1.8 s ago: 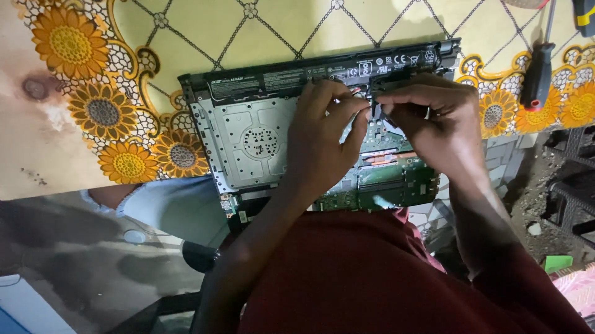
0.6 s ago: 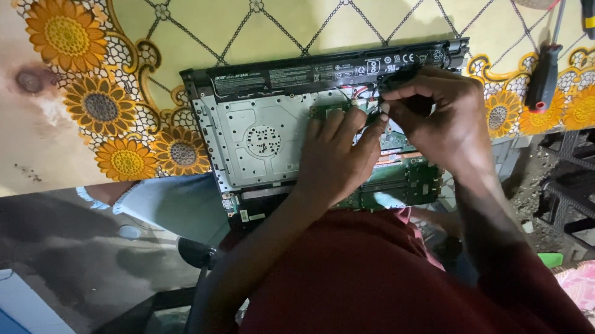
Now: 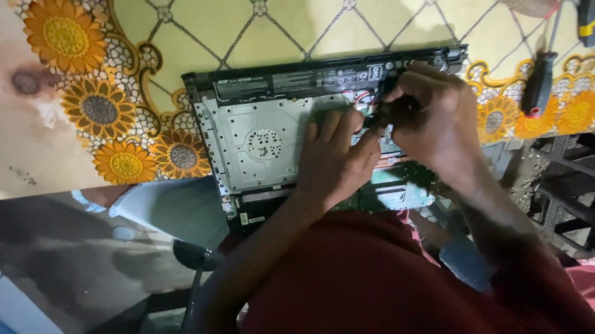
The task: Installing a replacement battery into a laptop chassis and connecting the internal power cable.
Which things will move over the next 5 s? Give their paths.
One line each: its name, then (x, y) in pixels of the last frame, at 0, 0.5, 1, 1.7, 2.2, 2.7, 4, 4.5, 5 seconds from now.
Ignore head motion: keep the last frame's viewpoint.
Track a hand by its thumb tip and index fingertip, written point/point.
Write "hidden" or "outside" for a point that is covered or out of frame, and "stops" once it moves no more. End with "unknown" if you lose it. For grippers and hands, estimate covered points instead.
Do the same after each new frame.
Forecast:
bundle of thin laptop cables: (377, 107) (381, 95) (381, 95) (381, 95) (381, 95) (361, 106) (354, 107) stops
left hand: (369, 136)/(376, 121) (366, 142)/(386, 115) (367, 142)/(382, 105) outside unknown
right hand: (399, 98)/(391, 101) (433, 110)/(434, 102) (444, 100)/(441, 91) (420, 120)/(410, 119) (426, 132)/(415, 120) (365, 142)/(354, 130) (353, 123)/(356, 122) stops

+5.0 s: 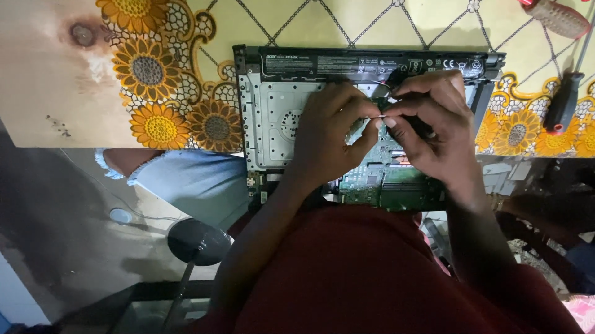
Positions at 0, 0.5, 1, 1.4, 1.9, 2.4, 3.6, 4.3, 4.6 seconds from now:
bundle of thin laptop cables: (384, 106) (385, 109) (387, 107) (392, 106) (393, 105) (396, 102) (398, 99) stops
left hand: (376, 124)/(373, 118) (374, 127)/(374, 123) (375, 126)/(375, 121) (356, 118)/(370, 97) (359, 111)/(370, 94) (359, 110)/(371, 94) (356, 110)/(357, 94) stops
right hand: (387, 119)/(389, 117) (387, 122)/(391, 124) (389, 121)/(390, 119) (392, 119)/(391, 118) (392, 116)/(391, 114) (391, 117)/(392, 113) (403, 112)/(399, 110) stops

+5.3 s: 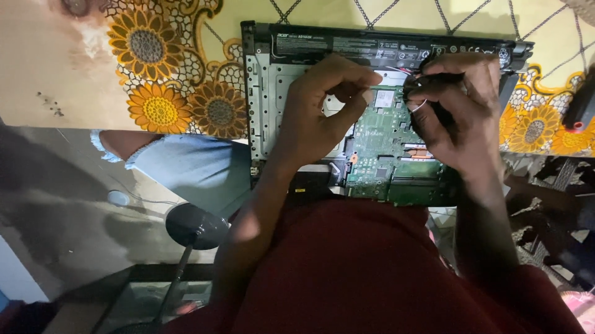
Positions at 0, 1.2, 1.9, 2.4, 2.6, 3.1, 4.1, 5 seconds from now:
left hand: (369, 101)/(374, 84) (371, 99)/(383, 76) (381, 107)/(392, 73) (381, 108)/(394, 69) (381, 106)/(395, 69) (378, 106)/(397, 72) (379, 108)/(391, 69) (379, 108)/(392, 69)
right hand: (412, 99)/(413, 101) (408, 105)/(405, 107) (405, 108)/(403, 108) (407, 107)/(400, 106) (407, 108)/(400, 105) (403, 109)/(398, 104) (407, 108)/(401, 108) (411, 106)/(400, 101)

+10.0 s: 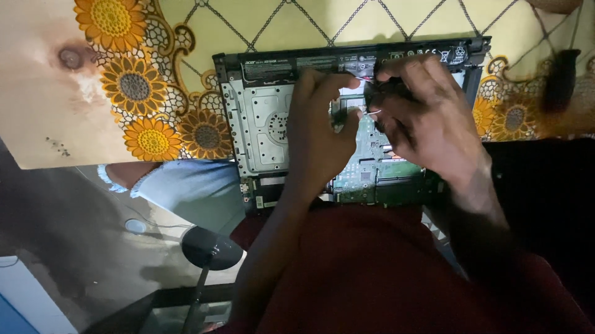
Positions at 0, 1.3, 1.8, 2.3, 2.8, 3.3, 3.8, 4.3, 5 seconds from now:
left hand: (354, 118)/(357, 86) (353, 117)/(355, 85) (353, 117)/(359, 89) (356, 116)/(362, 90) (355, 116)/(360, 91) (350, 125)/(351, 110) (352, 126)/(350, 114) (353, 136)/(361, 113) (350, 138)/(362, 112)
right hand: (385, 112)/(377, 108) (380, 110)/(374, 109) (381, 111)/(376, 112) (385, 107)/(388, 114) (377, 114)/(377, 113) stops

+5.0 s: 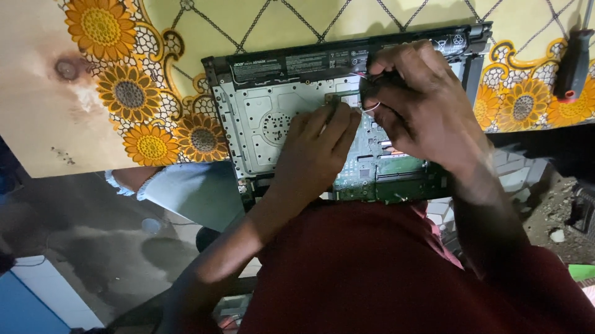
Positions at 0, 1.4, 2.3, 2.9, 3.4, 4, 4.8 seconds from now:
left hand: (346, 135)/(356, 108) (346, 124)/(349, 113) (351, 109)/(351, 98) (353, 110)/(359, 91) (352, 111)/(358, 94) (350, 112)/(352, 90) (353, 109)/(349, 82)

